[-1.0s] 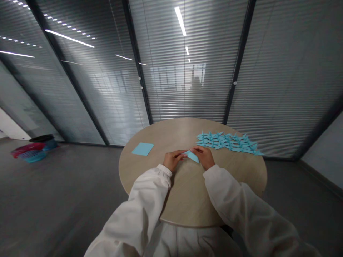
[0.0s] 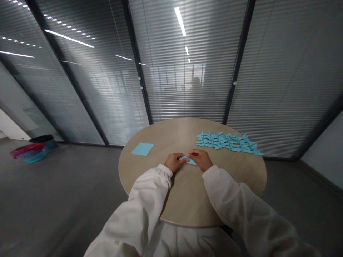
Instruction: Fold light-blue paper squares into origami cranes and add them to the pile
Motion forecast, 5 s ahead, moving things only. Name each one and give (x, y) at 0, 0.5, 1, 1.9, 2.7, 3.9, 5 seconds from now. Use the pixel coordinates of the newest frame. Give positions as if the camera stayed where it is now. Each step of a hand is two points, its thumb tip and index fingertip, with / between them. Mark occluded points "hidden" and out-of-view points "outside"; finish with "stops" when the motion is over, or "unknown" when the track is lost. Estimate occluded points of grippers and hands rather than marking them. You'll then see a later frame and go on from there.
light-blue origami paper: (189, 161) (188, 161) (187, 160) (183, 155) (184, 154) (187, 154) (185, 156)
left hand: (188, 159)/(187, 161) (189, 161)/(188, 163) (191, 162)/(188, 165) (184, 152)/(181, 156) (183, 150)/(185, 152) (185, 153)/(186, 154) (185, 156)/(185, 150)

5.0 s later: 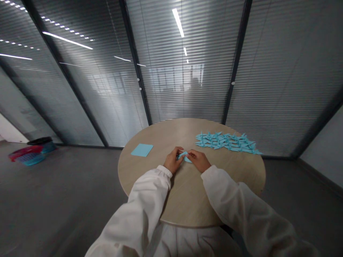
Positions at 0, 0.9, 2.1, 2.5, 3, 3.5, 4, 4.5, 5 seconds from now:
left hand: (185, 156)/(184, 151) (187, 159)/(186, 161) (187, 158)/(186, 158) (184, 154)/(183, 154) (185, 154)/(184, 155) (185, 154)/(184, 154) (185, 153)/(183, 154) (183, 151)/(182, 154) (186, 155)/(184, 157)

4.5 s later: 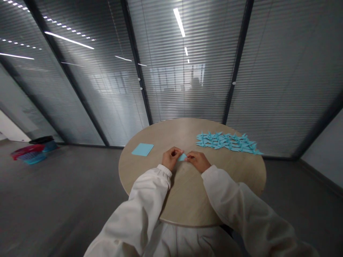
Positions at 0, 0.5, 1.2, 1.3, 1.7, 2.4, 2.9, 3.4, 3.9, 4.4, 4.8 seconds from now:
light-blue origami paper: (182, 157) (185, 159) (186, 159) (188, 162) (188, 157) (189, 158) (188, 156) (188, 153) stops
left hand: (184, 151)/(182, 153) (186, 155)/(184, 156) (187, 156)/(184, 161) (188, 157)/(184, 162) (187, 158)/(186, 162) (187, 155)/(187, 161) (186, 155)/(185, 160) (185, 154)/(185, 159) (183, 150)/(185, 159) (186, 153)/(187, 157) (187, 154)/(187, 157)
right hand: (185, 159)/(185, 160) (186, 158)/(185, 160) (187, 155)/(187, 158) (187, 155)/(187, 157) (189, 152)/(189, 154) (188, 154)/(188, 154) (187, 157)/(188, 155) (187, 158)/(188, 147) (189, 158)/(188, 147) (191, 153)/(192, 149) (190, 153)/(191, 149)

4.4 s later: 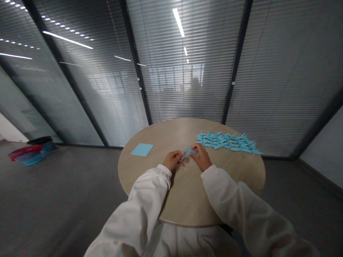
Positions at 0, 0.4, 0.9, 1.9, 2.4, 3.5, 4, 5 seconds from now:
light-blue origami paper: (187, 152) (187, 152) (186, 153) (184, 155) (186, 159) (184, 157) stops
left hand: (185, 153)/(186, 157) (186, 154)/(186, 157) (188, 157)/(187, 157) (187, 157)/(185, 158) (188, 161)/(186, 162) (185, 154)/(187, 151) (185, 153)/(187, 147) (185, 155)/(184, 152)
right hand: (190, 153)/(192, 149) (190, 153)/(191, 149) (189, 153)/(188, 150) (187, 154)/(186, 155) (186, 153)/(187, 157) (186, 157)/(186, 154) stops

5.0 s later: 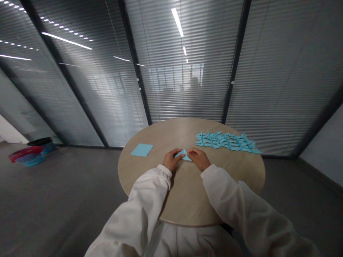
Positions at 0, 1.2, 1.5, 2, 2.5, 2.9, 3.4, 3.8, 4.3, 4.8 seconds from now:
light-blue origami paper: (184, 155) (185, 157) (181, 151) (184, 152) (185, 151) (185, 153) (184, 151) (184, 150) (184, 150) (191, 151)
left hand: (185, 156)/(184, 152) (187, 158)/(183, 154) (183, 153)/(180, 152) (187, 159)/(184, 145) (186, 155)/(185, 148) (184, 151)/(185, 148) (179, 148)/(182, 147) (177, 146)/(180, 151) (175, 147)/(177, 153) (180, 149)/(191, 163)
right hand: (188, 155)/(187, 154) (187, 154)/(186, 155) (186, 157)/(186, 158) (190, 151)/(191, 155) (187, 153)/(187, 153) (186, 153)/(187, 152) (190, 151)/(190, 153) (191, 150)/(192, 153) (192, 149)/(193, 152) (196, 146)/(195, 145)

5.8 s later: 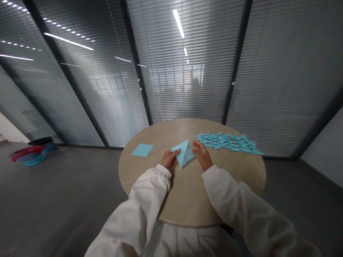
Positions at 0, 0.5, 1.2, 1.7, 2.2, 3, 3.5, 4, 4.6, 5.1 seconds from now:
light-blue origami paper: (183, 153) (185, 157) (180, 158) (179, 159) (180, 159) (182, 161) stops
left hand: (182, 151)/(182, 151) (182, 151)/(182, 152) (177, 147)/(179, 151) (175, 144)/(180, 149) (181, 151)/(181, 151) (184, 152)/(183, 154) (184, 152)/(183, 155) (183, 151)/(182, 154) (183, 151)/(182, 153) (179, 148)/(181, 152)
right hand: (192, 149)/(192, 143) (191, 150)/(192, 148) (187, 156)/(182, 156) (186, 158)/(181, 159) (186, 154)/(186, 153) (184, 159)/(185, 161) (184, 160)/(185, 162) stops

